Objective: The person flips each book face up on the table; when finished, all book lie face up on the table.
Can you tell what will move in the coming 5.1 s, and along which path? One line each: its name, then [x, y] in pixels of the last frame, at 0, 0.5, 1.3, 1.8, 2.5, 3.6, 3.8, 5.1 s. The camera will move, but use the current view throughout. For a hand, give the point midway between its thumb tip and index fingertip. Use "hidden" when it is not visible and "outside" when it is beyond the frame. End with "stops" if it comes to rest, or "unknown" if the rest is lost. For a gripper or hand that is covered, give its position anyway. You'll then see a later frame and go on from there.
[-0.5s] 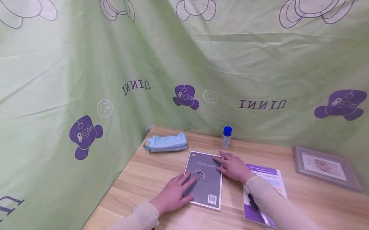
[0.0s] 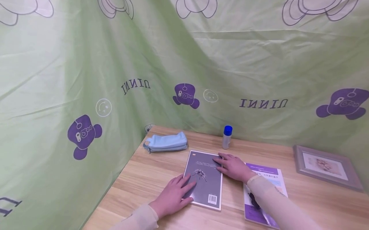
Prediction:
BK book with gray back cover: [202, 179] [202, 179] [202, 179] [202, 179] [201, 177] [201, 175] [201, 174] [204, 167]
left hand: [195, 191] [194, 195] [194, 197] [194, 197] [194, 196] [191, 192] [190, 192] [184, 184]
right hand: [216, 164] [215, 164] [218, 163] [218, 163] [217, 162] [218, 161] [218, 160] [221, 152]

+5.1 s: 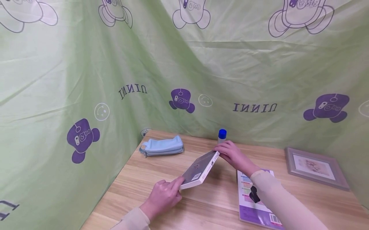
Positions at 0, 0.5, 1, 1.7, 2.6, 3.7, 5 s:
BK book with gray back cover: [199, 169] [198, 167] [197, 166] [197, 166] [198, 167] [198, 174] [196, 178]
right hand: [216, 153] [216, 151] [216, 150] [216, 148] [217, 149] [211, 157] [206, 166]

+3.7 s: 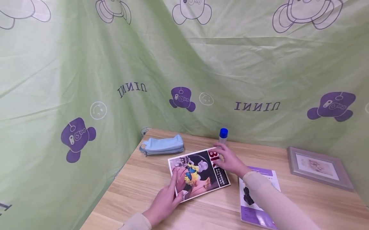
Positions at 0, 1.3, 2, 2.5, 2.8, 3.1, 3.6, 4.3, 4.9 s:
BK book with gray back cover: [198, 174] [197, 178] stops
left hand: [179, 182] [178, 186] [180, 186] [180, 188] [180, 188] [180, 188] [180, 190] [172, 173] [174, 173]
right hand: [212, 157] [206, 165] [206, 166] [206, 166] [206, 166] [206, 166] [207, 165] [212, 175] [213, 177]

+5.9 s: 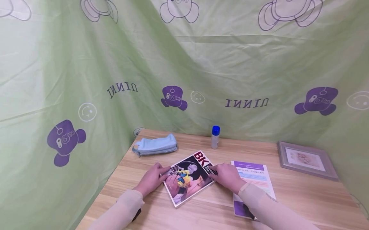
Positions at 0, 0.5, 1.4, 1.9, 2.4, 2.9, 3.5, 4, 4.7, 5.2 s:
left hand: [168, 173] [168, 175] [170, 179] [171, 182] [172, 186] [174, 190] [174, 193] [174, 193] [187, 177] [213, 181]
right hand: [210, 173] [210, 171] [209, 166] [208, 163] [207, 162] [205, 160] [203, 159] [203, 159] [215, 161] [245, 169]

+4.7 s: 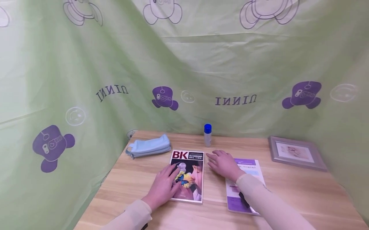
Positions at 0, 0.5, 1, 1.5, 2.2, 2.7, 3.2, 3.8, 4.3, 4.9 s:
left hand: [180, 176] [206, 179] [225, 182] [236, 190] [241, 203] [241, 205] [240, 205] stops
right hand: [208, 159] [236, 165] [254, 168] [260, 165] [255, 162] stops

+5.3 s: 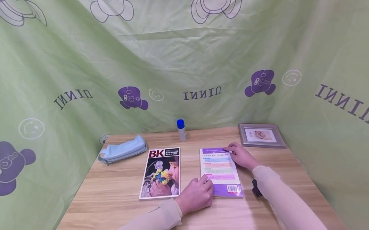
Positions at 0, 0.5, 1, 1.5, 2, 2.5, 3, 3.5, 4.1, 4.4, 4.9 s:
left hand: [213, 192] [214, 191] [216, 192] [215, 192] [215, 191] [215, 192] [214, 190] [212, 188] [210, 187] [210, 186] [205, 180]

